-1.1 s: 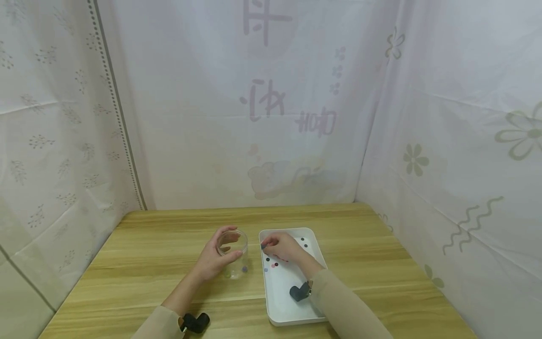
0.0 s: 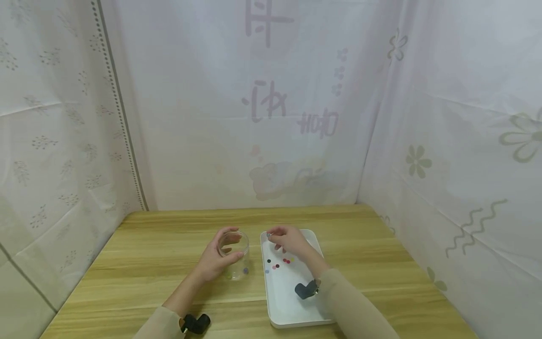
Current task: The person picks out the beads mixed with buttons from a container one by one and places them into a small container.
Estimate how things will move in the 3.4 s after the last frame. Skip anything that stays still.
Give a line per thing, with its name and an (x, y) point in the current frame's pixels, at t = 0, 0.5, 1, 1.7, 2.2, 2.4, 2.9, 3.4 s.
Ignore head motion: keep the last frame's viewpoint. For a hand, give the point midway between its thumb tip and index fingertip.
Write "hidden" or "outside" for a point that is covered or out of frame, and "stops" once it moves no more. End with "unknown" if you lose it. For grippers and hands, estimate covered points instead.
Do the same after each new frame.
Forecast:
small gray bead: (268, 234) (271, 229) (274, 222) (272, 218) (266, 215) (262, 214) (253, 213) hidden
right hand: (277, 238) (279, 232) (282, 225) (281, 222) (274, 218) (270, 217) (261, 217) unknown

